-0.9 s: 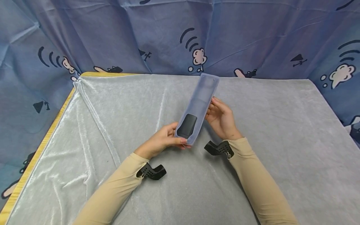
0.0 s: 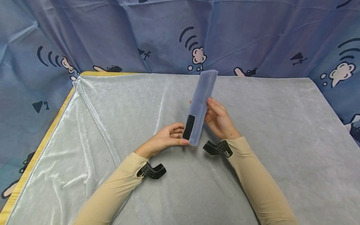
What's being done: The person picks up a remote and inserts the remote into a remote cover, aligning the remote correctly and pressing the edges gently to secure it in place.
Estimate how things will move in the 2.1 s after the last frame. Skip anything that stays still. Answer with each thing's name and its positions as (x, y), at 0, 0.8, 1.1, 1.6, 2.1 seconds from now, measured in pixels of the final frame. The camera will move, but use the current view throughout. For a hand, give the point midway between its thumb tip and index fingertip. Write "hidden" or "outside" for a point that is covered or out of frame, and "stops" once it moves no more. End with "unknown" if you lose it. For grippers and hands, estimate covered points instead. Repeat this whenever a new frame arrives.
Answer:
black remote control: (200, 108) (188, 115) (185, 114) (183, 117) (189, 124)
translucent silicone remote cover: (200, 108) (188, 115) (185, 114) (183, 117) (189, 124)
left hand: (194, 134) (190, 123) (185, 121) (185, 122) (188, 125)
right hand: (209, 96) (195, 107) (196, 108) (196, 110) (201, 116)

